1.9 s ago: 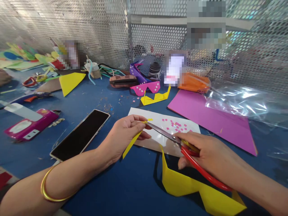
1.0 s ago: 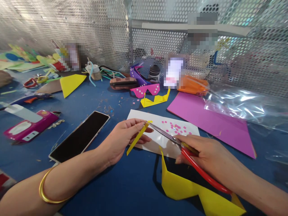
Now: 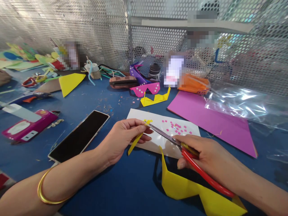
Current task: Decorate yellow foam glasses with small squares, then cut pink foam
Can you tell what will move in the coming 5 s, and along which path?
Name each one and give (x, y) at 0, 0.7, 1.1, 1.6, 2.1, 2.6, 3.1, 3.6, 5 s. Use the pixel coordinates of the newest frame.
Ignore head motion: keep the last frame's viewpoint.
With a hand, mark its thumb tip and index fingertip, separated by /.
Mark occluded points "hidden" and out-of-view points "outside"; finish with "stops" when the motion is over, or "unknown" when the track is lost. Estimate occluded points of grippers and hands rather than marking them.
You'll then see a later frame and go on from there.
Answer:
thin yellow foam strip: (136, 140) (137, 141) (138, 139) (139, 136) (139, 134) (139, 137) (139, 138) (139, 139) (137, 136)
left hand: (149, 126)/(150, 129) (150, 126)/(150, 130) (149, 126)/(150, 128) (148, 124)/(150, 121) (147, 123)/(148, 120) (147, 126)/(150, 122) (147, 127)/(150, 123) (149, 127)/(149, 131) (148, 124)/(148, 127)
right hand: (175, 160)/(172, 149) (181, 154)/(174, 154) (179, 156)/(175, 143) (178, 156)/(174, 140) (179, 158)/(174, 139) (182, 157)/(173, 151) (182, 155)/(174, 152) (181, 154)/(174, 149) (178, 155)/(173, 138)

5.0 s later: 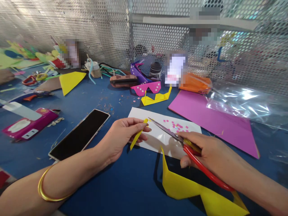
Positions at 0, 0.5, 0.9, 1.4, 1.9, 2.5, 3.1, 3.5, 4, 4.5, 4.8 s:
right hand: (179, 155)/(173, 138) (179, 160)/(171, 144) (182, 155)/(170, 145) (180, 155)/(173, 153) (179, 155)/(175, 156) (179, 159)/(172, 139) (178, 161)/(172, 146) (182, 157)/(172, 152) (183, 155)/(171, 148) (180, 155)/(176, 155) (180, 154)/(174, 146)

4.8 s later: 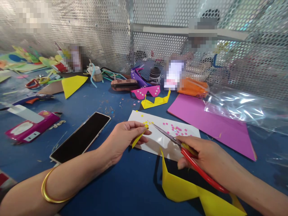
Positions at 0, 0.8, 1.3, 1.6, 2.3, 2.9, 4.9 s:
red-handled scissors: (184, 149) (184, 149) (184, 150) (184, 151) (184, 153) (183, 153) (217, 167)
right hand: (179, 156)/(174, 148) (178, 164)/(172, 142) (177, 169)/(172, 141) (177, 167)/(172, 146) (177, 162)/(177, 158) (182, 157)/(175, 158) (212, 176)/(216, 147)

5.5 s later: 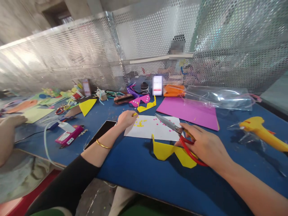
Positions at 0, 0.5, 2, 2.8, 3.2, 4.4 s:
red-handled scissors: (181, 134) (181, 134) (166, 133) stops
thin yellow foam strip: (135, 115) (135, 116) (137, 129) (137, 131) (136, 131) (137, 127)
left hand: (138, 116)/(136, 116) (141, 118)/(138, 120) (141, 123)/(142, 124) (141, 124)/(143, 126) (142, 123)/(143, 126) (140, 122)/(141, 121)
right hand: (177, 139)/(181, 124) (177, 137)/(180, 125) (164, 137)/(157, 129) (162, 140)/(158, 133) stops

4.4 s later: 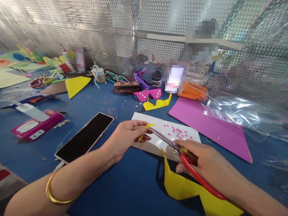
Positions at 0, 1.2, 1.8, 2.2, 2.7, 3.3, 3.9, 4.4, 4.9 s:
left hand: (149, 128)/(150, 126) (152, 128)/(152, 132) (151, 130)/(152, 134) (152, 129)/(151, 134) (148, 126)/(146, 126) (149, 128)/(150, 127) (152, 127)/(152, 132) stops
right hand: (175, 162)/(172, 150) (176, 158)/(170, 152) (177, 159)/(177, 161) (178, 158)/(173, 157) (173, 165)/(172, 149) (174, 159)/(176, 159) (173, 161)/(171, 149) (174, 161)/(171, 147) (176, 162)/(174, 158)

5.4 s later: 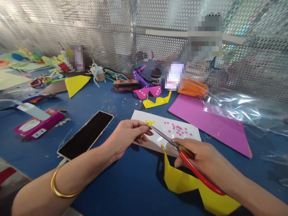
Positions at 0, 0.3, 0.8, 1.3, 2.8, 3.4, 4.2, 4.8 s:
thin yellow foam strip: (143, 135) (142, 135) (142, 135) (144, 128) (149, 126) (149, 126) (148, 123) (149, 125)
left hand: (151, 126)/(151, 131) (151, 127)/(151, 131) (152, 126)/(151, 130) (149, 125)/(146, 125) (151, 126)/(150, 129) (150, 128)/(151, 132) (149, 124)/(146, 125) (150, 127)/(149, 128)
right hand: (175, 156)/(173, 155) (175, 156)/(172, 154) (176, 155)/(174, 154) (174, 158)/(171, 144) (176, 156)/(176, 156) (178, 154)/(175, 156) (178, 157)/(172, 143) (177, 156)/(178, 158)

